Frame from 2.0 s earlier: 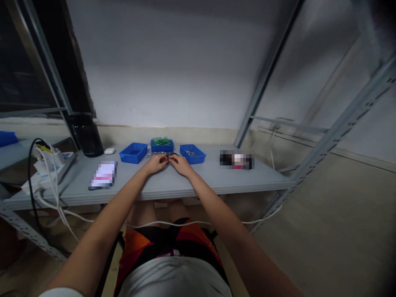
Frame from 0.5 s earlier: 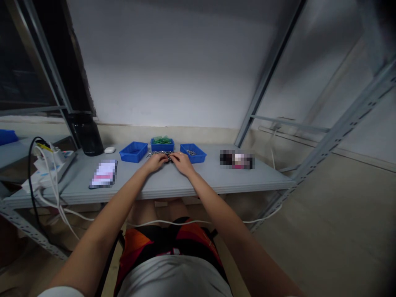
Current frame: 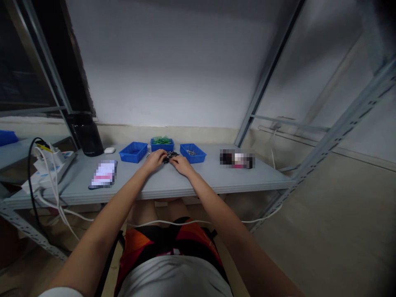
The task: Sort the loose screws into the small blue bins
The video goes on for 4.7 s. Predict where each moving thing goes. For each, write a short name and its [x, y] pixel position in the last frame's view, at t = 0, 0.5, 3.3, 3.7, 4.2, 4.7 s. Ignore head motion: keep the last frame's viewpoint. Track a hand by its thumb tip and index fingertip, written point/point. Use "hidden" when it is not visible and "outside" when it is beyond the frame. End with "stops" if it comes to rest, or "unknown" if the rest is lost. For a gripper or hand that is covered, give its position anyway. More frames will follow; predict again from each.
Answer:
left hand: [166, 155]/[167, 156] [167, 160]/[168, 161] [158, 160]/[161, 161] stops
right hand: [170, 161]/[168, 162] [172, 155]/[168, 156] [171, 163]/[168, 164] [170, 165]/[167, 165] [162, 166]/[161, 163] [167, 167]/[164, 165]

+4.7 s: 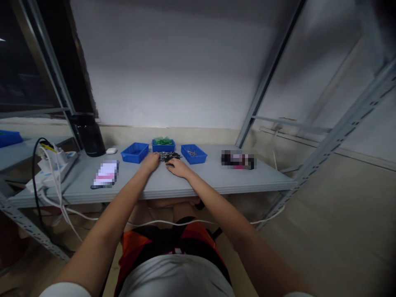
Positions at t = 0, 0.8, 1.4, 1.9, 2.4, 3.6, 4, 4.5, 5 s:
left hand: [159, 158]/[160, 159] [165, 157]/[167, 156] [168, 158]/[169, 159] [169, 159]/[169, 159] unknown
right hand: [168, 167]/[165, 165] [171, 159]/[170, 158] [174, 157]/[172, 158] [171, 161]/[169, 164] [171, 158]/[170, 162] [172, 158]/[171, 161] [171, 162]/[169, 162] [172, 157]/[170, 158] [174, 156]/[172, 157]

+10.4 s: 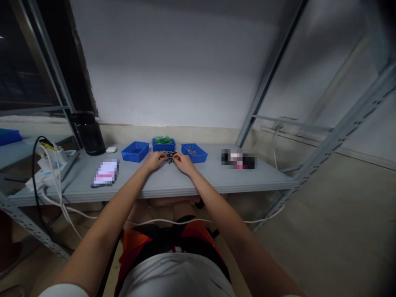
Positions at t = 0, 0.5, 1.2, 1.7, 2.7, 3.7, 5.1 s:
left hand: [167, 159]/[167, 160] [168, 158]/[168, 159] [168, 160]/[168, 161] [168, 156]/[168, 157] [169, 160]/[170, 161] [167, 159]/[169, 158] [153, 158]/[155, 156]

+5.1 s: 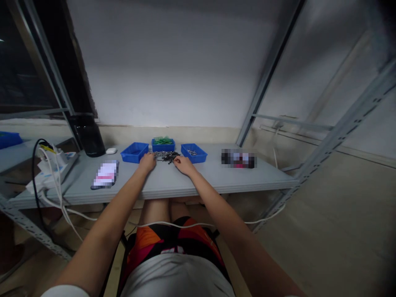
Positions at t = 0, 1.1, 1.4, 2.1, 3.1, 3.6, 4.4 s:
left hand: [153, 159]/[155, 156] [156, 156]/[159, 154] [164, 158]/[166, 159] [168, 159]/[169, 160] [168, 156]/[168, 156] [169, 158]/[169, 158] [169, 159]/[170, 159]

